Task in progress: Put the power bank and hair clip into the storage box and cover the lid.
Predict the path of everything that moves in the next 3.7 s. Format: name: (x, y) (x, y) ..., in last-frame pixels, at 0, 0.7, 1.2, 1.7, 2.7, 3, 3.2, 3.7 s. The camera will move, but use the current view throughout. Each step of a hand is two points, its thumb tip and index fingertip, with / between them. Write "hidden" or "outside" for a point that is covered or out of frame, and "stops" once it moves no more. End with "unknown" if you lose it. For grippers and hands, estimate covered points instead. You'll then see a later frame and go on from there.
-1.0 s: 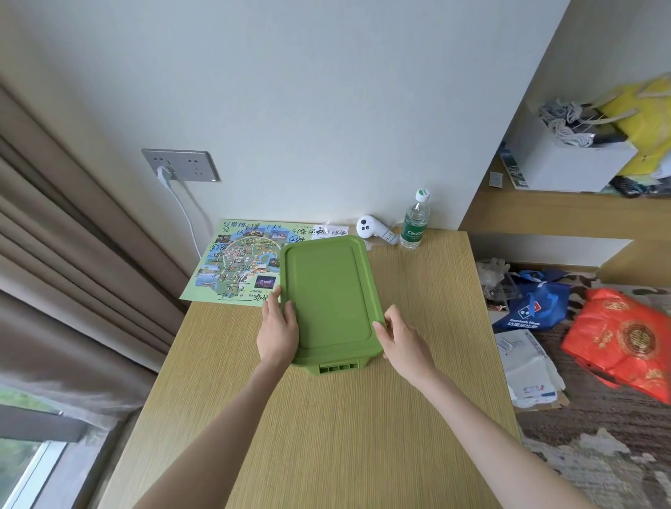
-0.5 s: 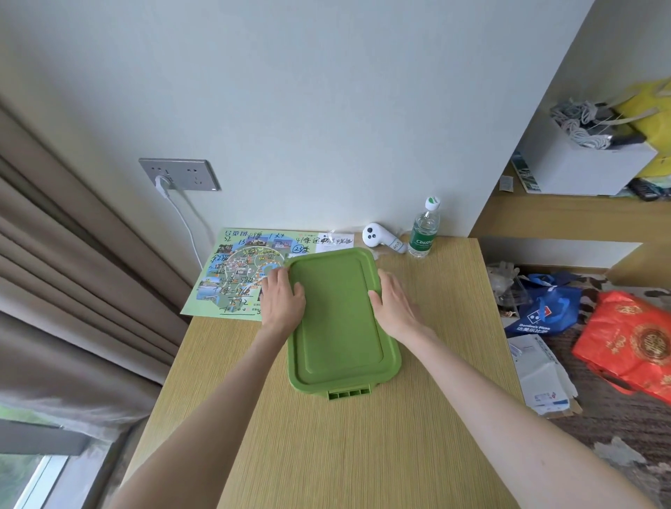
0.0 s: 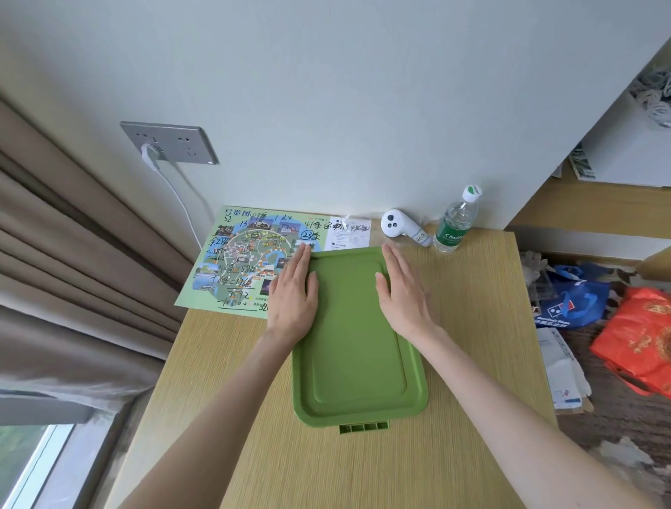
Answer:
green storage box with lid: (354, 338) (354, 334) (362, 339) (360, 344) (312, 278) (258, 225) (243, 210) (247, 207)
left hand: (312, 271)/(307, 244) (319, 251)/(318, 250) (310, 265)/(297, 280) (294, 290)/(281, 315) (238, 239)/(242, 265) (187, 200)/(190, 225) (175, 188)/(178, 214) (185, 182)/(192, 207)
right hand: (380, 272)/(387, 243) (403, 338)/(417, 359) (417, 313)/(428, 326) (418, 311)/(427, 310) (387, 269)/(400, 284) (322, 204)/(338, 219) (301, 190)/(315, 208) (300, 188)/(313, 206)

